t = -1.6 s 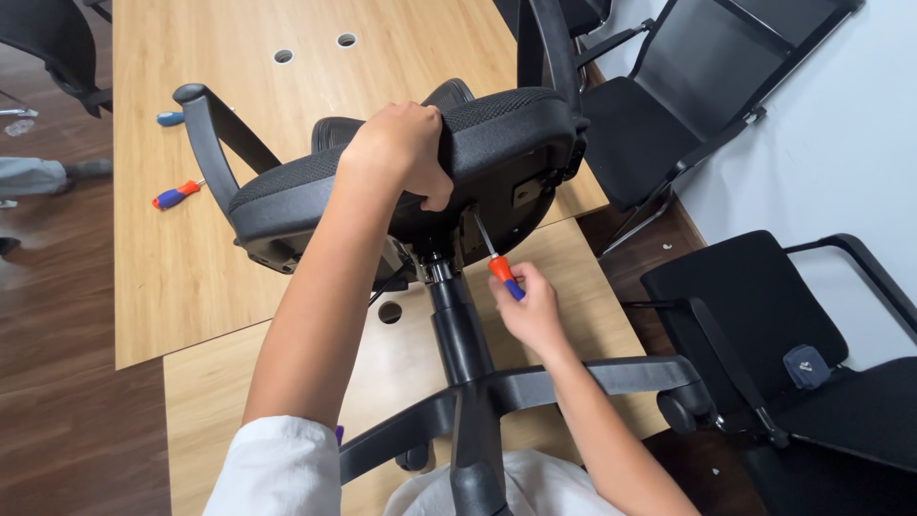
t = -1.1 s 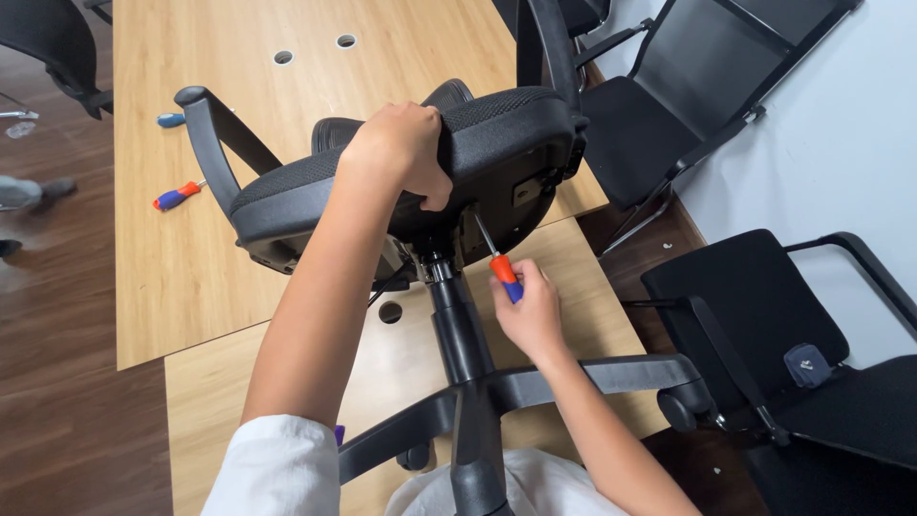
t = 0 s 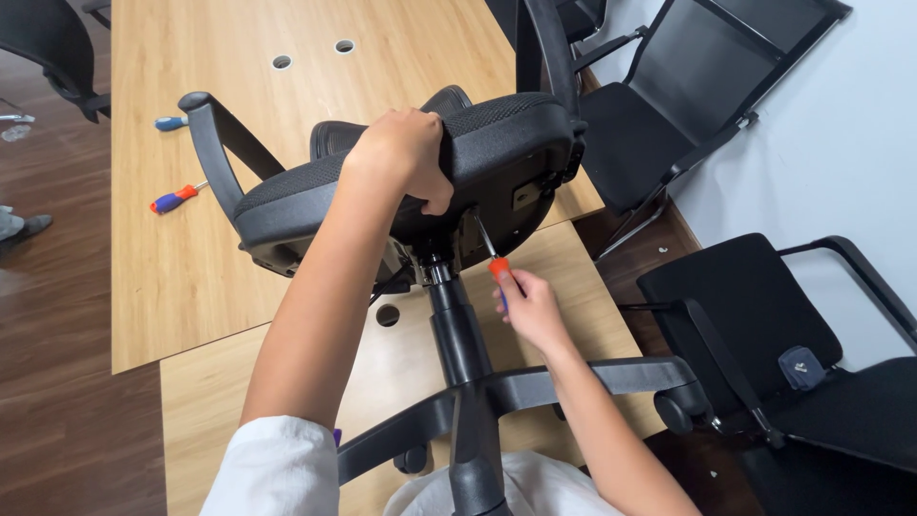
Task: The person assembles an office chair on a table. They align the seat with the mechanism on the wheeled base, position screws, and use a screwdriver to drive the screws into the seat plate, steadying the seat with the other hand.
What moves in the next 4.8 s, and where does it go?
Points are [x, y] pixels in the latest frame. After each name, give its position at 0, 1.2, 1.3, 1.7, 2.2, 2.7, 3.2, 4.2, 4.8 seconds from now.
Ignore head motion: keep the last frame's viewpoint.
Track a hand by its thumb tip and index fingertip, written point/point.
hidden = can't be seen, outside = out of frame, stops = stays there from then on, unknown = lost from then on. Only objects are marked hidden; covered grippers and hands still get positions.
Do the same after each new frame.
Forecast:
black wheeled office chair: [434, 241] [435, 245] [433, 247] [411, 266] [381, 308] [407, 311] [416, 278] [411, 265] [411, 246]
orange and purple screwdriver: [497, 265] [502, 269] [501, 271] [490, 283] [451, 314] [439, 308] [396, 180] [319, 355] [210, 459]
left hand: [420, 209]/[411, 181] [421, 216]/[411, 157] [419, 216]/[406, 154] [385, 240]/[365, 148] [324, 303]/[293, 262] [362, 389]/[350, 365] [424, 443]/[369, 428] [338, 425]/[314, 412] [230, 428]/[221, 421]
right hand: [497, 276]/[497, 279] [492, 282]/[499, 264] [493, 285]/[498, 265] [484, 302]/[489, 278] [445, 336]/[449, 301] [440, 333]/[433, 299] [385, 203]/[400, 129] [323, 382]/[316, 341] [237, 473]/[210, 437]

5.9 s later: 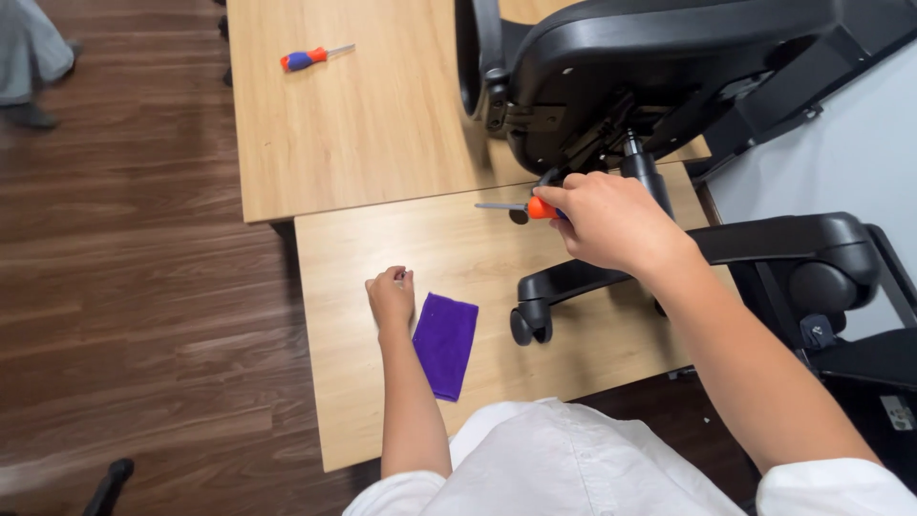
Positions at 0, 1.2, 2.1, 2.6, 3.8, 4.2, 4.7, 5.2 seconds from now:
black wheeled office chair: [626, 123] [626, 123] [626, 123] [626, 123] [637, 138] [637, 132] [655, 133] [674, 119]
orange and purple screwdriver: [537, 208] [710, 135] [623, 186] [637, 151] [623, 144] [617, 143] [630, 146] [637, 140]
left hand: [410, 275]/[403, 271] [616, 107]/[609, 106] [579, 134]/[577, 133] [577, 125]/[574, 123] [564, 125]/[553, 122] [539, 105]/[523, 57] [566, 77]/[554, 43] [600, 42]/[589, 10]
right hand: [560, 222]/[544, 200] [712, 140]/[700, 143] [624, 179]/[613, 183] [620, 152]/[626, 151] [620, 139]/[618, 130] [617, 139]/[613, 129] [631, 140]/[626, 124] [637, 134]/[633, 118]

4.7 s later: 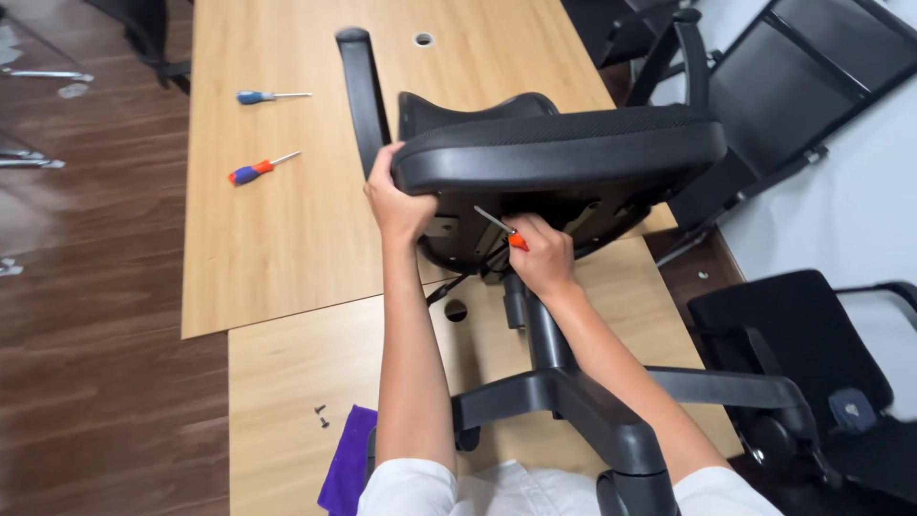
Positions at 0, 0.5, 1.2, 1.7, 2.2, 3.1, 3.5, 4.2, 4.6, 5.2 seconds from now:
orange and purple screwdriver: [516, 239] [521, 233] [525, 232] [528, 229] [536, 224] [522, 232] stops
left hand: [426, 179]/[409, 146] [443, 149]/[425, 119] [448, 141]/[433, 106] [449, 144]/[431, 114] stops
right hand: [518, 232]/[508, 218] [523, 226]/[514, 211] [523, 225]/[516, 210] [519, 216]/[522, 212] [514, 210]/[526, 216] [515, 219]/[510, 205] [513, 214]/[522, 211] stops

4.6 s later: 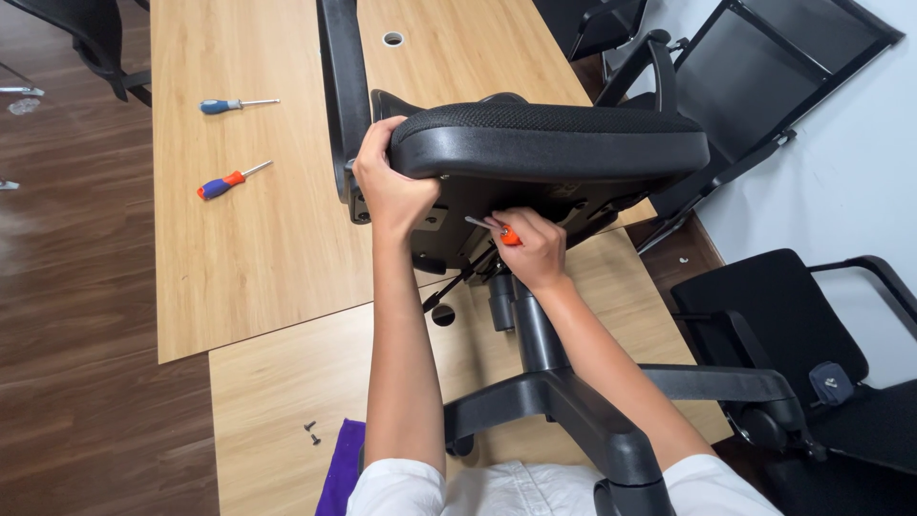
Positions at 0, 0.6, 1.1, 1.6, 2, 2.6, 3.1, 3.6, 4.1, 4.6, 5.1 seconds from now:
orange and purple screwdriver: [507, 235] [510, 231] [508, 227] [519, 242] [518, 288] [511, 279] [512, 278] [515, 273] stops
right hand: [492, 218]/[498, 214] [492, 215]/[507, 213] [492, 216]/[508, 219] [490, 241]/[520, 254] [521, 278]/[503, 291] [509, 267]/[494, 281] [509, 265]/[496, 281] [510, 261]/[513, 273] [514, 259]/[495, 270] [509, 262]/[510, 275] [512, 261]/[508, 278]

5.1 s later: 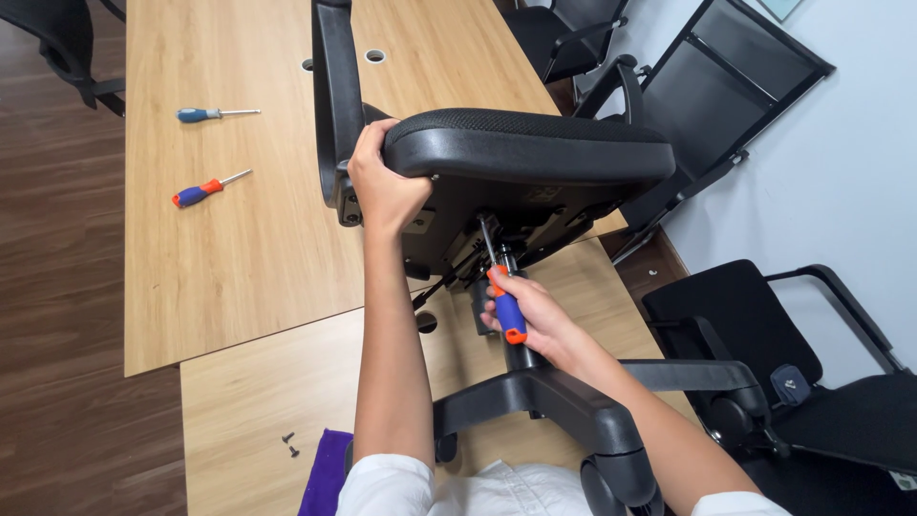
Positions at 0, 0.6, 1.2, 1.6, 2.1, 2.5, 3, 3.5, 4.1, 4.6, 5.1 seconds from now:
left hand: [418, 162]/[403, 130] [416, 163]/[402, 130] [419, 163]/[401, 130] [417, 165]/[401, 132] [416, 164]/[400, 130] [415, 165]/[399, 131] [412, 164]/[394, 135] [406, 170]/[389, 142] [408, 172]/[390, 146] stops

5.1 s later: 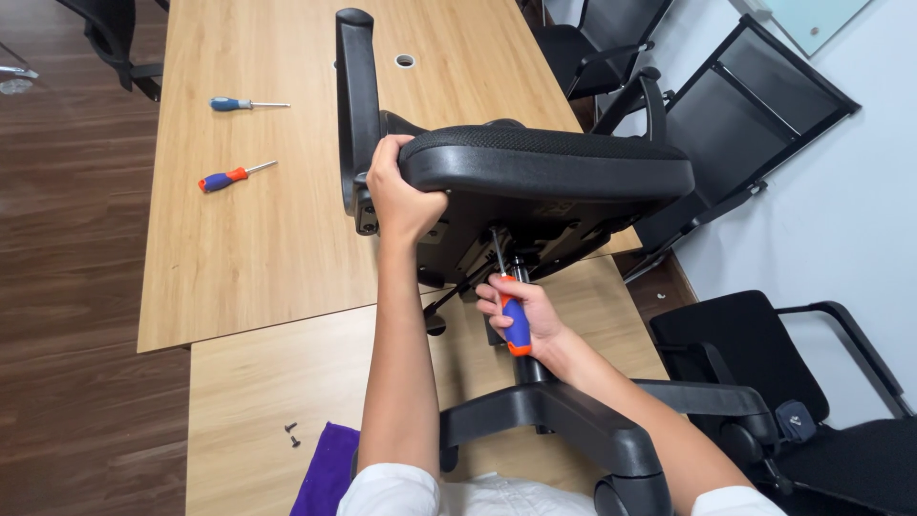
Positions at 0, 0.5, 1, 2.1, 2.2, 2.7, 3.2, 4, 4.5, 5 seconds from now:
left hand: [432, 178]/[417, 150] [435, 177]/[419, 149] [434, 176]/[419, 150] [438, 176]/[419, 148] [439, 177]/[420, 148] [437, 178]/[421, 146] [437, 176]/[420, 142] [491, 238]/[502, 257] [491, 241]/[501, 245] [495, 241]/[502, 247]
right hand: [500, 274]/[496, 281] [488, 271]/[485, 287] [488, 288]/[501, 288] [493, 277]/[495, 278] [499, 277]/[493, 276] [514, 260]/[501, 279] [517, 263]/[483, 277] [495, 271]/[489, 277] [487, 303]/[489, 306] [498, 292]/[484, 297]

